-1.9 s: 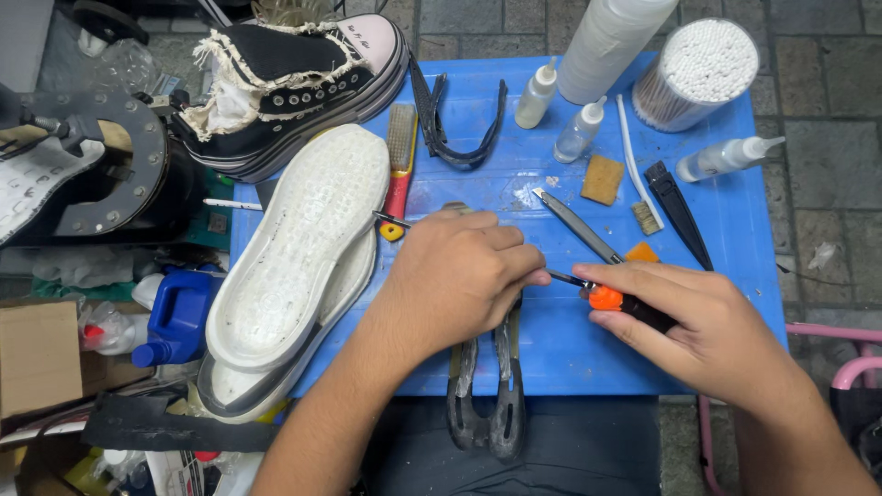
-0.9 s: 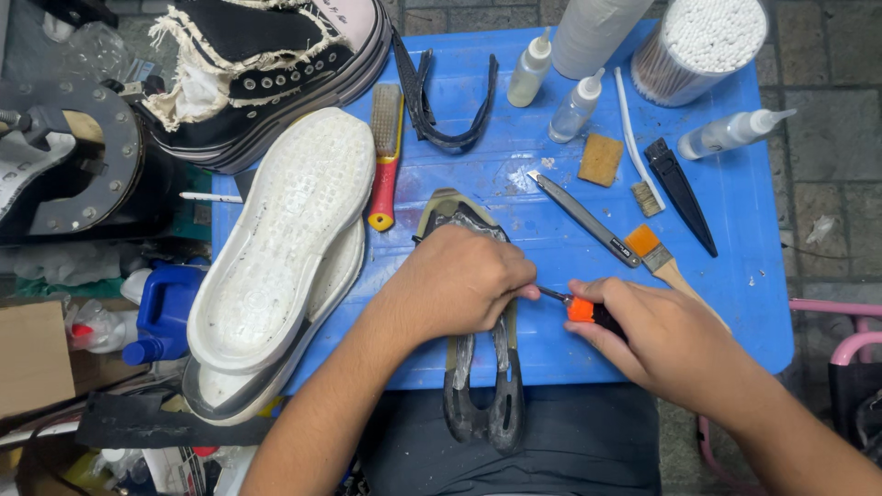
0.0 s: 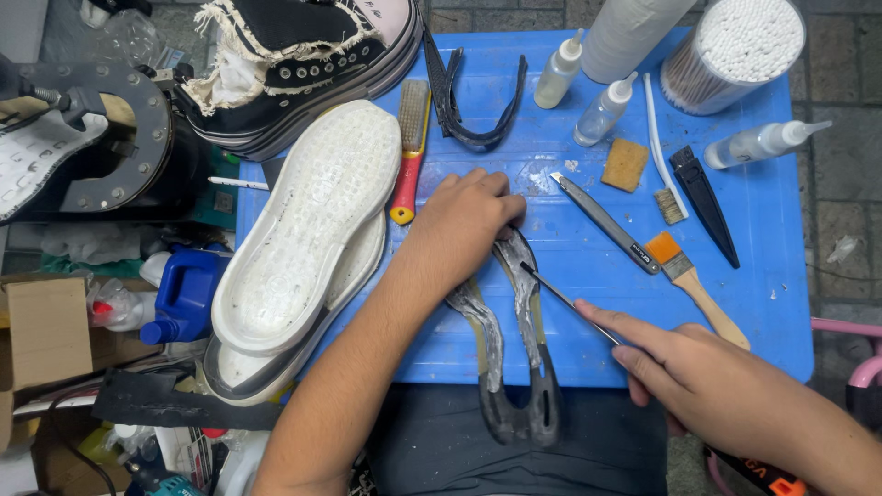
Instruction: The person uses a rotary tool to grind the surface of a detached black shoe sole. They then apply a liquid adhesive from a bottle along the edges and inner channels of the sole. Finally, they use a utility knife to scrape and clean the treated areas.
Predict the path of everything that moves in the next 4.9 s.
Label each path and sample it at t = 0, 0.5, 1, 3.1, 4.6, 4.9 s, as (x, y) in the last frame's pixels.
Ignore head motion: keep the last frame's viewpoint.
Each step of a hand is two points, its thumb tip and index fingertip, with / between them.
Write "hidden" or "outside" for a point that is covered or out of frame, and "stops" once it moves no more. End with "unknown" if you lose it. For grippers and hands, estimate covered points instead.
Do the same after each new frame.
screwdriver with black and orange handle: (637, 361) (649, 367) (650, 351) (668, 215) stops
black hollow shoe sole: (502, 314) (517, 317) (521, 316) (494, 333) (521, 312) (521, 312)
grey and red utility knife: (605, 223) (605, 223) (605, 223) (591, 229) (577, 287) (570, 276)
left hand: (506, 229)/(512, 219) (503, 228)/(501, 225) (505, 232)/(506, 225) outside (494, 220)/(501, 214) (492, 220)/(500, 215)
right hand: (619, 354)/(584, 313) (613, 338)/(582, 300) (611, 336)/(579, 296) (589, 236)/(581, 200) (574, 305)/(541, 261) (566, 300)/(533, 254)

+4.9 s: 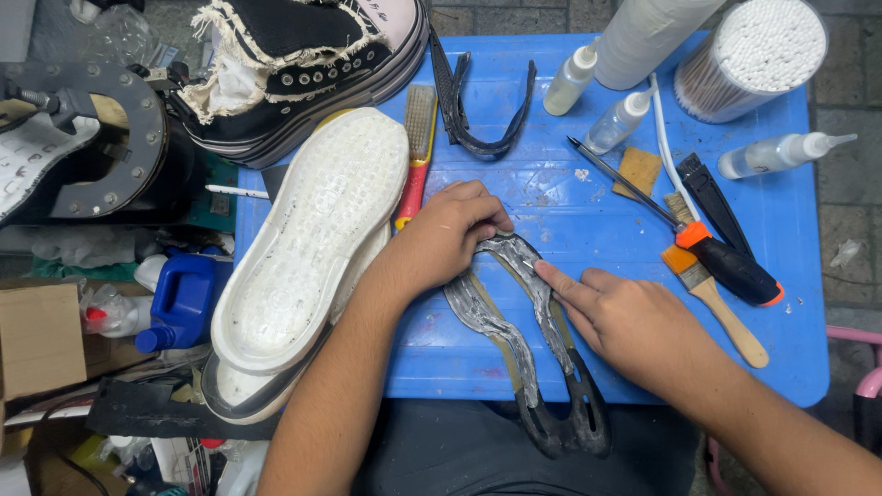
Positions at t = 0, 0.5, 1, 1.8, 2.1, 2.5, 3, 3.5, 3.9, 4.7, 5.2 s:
black hollow shoe sole: (525, 329) (520, 329) (520, 332) (498, 336) (502, 331) (503, 330) (502, 329) (495, 333) stops
grey and red utility knife: (576, 293) (576, 302) (607, 271) (580, 253) (608, 259) (596, 269) (595, 283) (597, 230) (583, 221) (583, 233) (580, 220)
left hand: (494, 232)/(503, 227) (491, 230)/(500, 225) (495, 235)/(495, 210) (499, 235)/(518, 215) (508, 244)/(507, 202) (505, 244)/(505, 211) (507, 242)/(506, 211) (512, 250)/(512, 216) stops
right hand: (570, 316)/(536, 267) (570, 322)/(554, 273) (628, 300)/(606, 276) (554, 274)/(553, 259) (555, 272)/(552, 256) (541, 274)/(543, 253) (539, 282)/(538, 264) (549, 261)/(545, 247) (548, 259)/(549, 240) (544, 269)/(545, 253) (539, 260)/(541, 244)

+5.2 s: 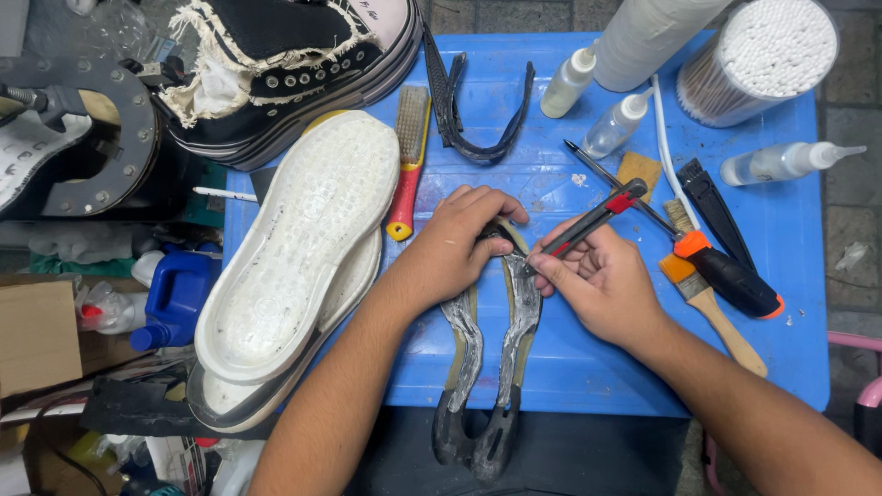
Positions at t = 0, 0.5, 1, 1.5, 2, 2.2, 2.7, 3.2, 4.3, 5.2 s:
grey and red utility knife: (587, 225) (584, 226) (580, 239) (582, 244) (585, 238) (587, 236) (584, 249) (584, 252) (580, 255) (607, 226)
right hand: (543, 265)/(545, 249) (541, 267)/(543, 250) (541, 277)/(542, 257) (542, 281)/(541, 262) (546, 281)/(544, 263) (546, 279)/(544, 261) (550, 289)/(548, 271) (548, 291)/(547, 276) (544, 300)/(544, 283) (557, 260)/(561, 241)

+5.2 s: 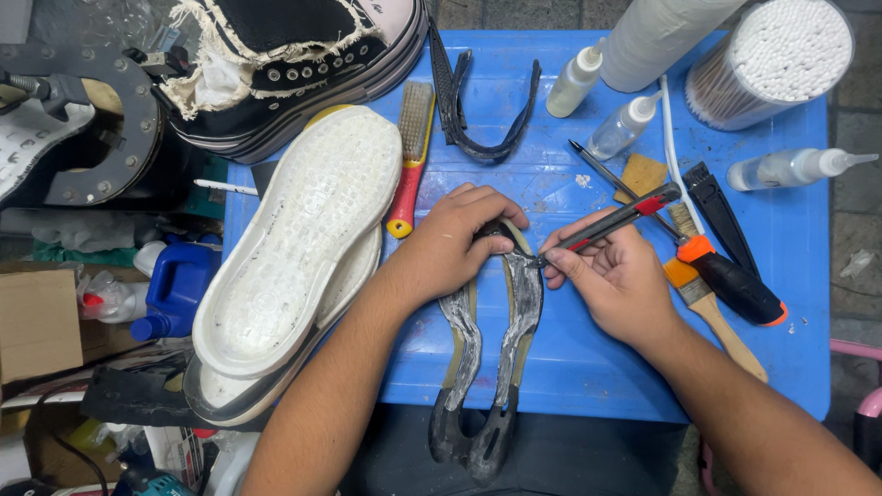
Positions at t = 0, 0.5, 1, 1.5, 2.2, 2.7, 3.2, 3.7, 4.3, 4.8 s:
grey and red utility knife: (609, 223) (606, 214) (594, 211) (592, 226) (595, 225) (599, 229) (597, 229) (589, 246) (594, 263) (606, 257)
right hand: (558, 258)/(562, 238) (556, 249)/(566, 227) (547, 253)/(554, 236) (547, 263)/(553, 244) (550, 264)/(557, 246) (551, 268)/(558, 249) (551, 271)/(556, 254) (551, 284)/(553, 267) (553, 300)/(557, 285) (555, 291)/(565, 278)

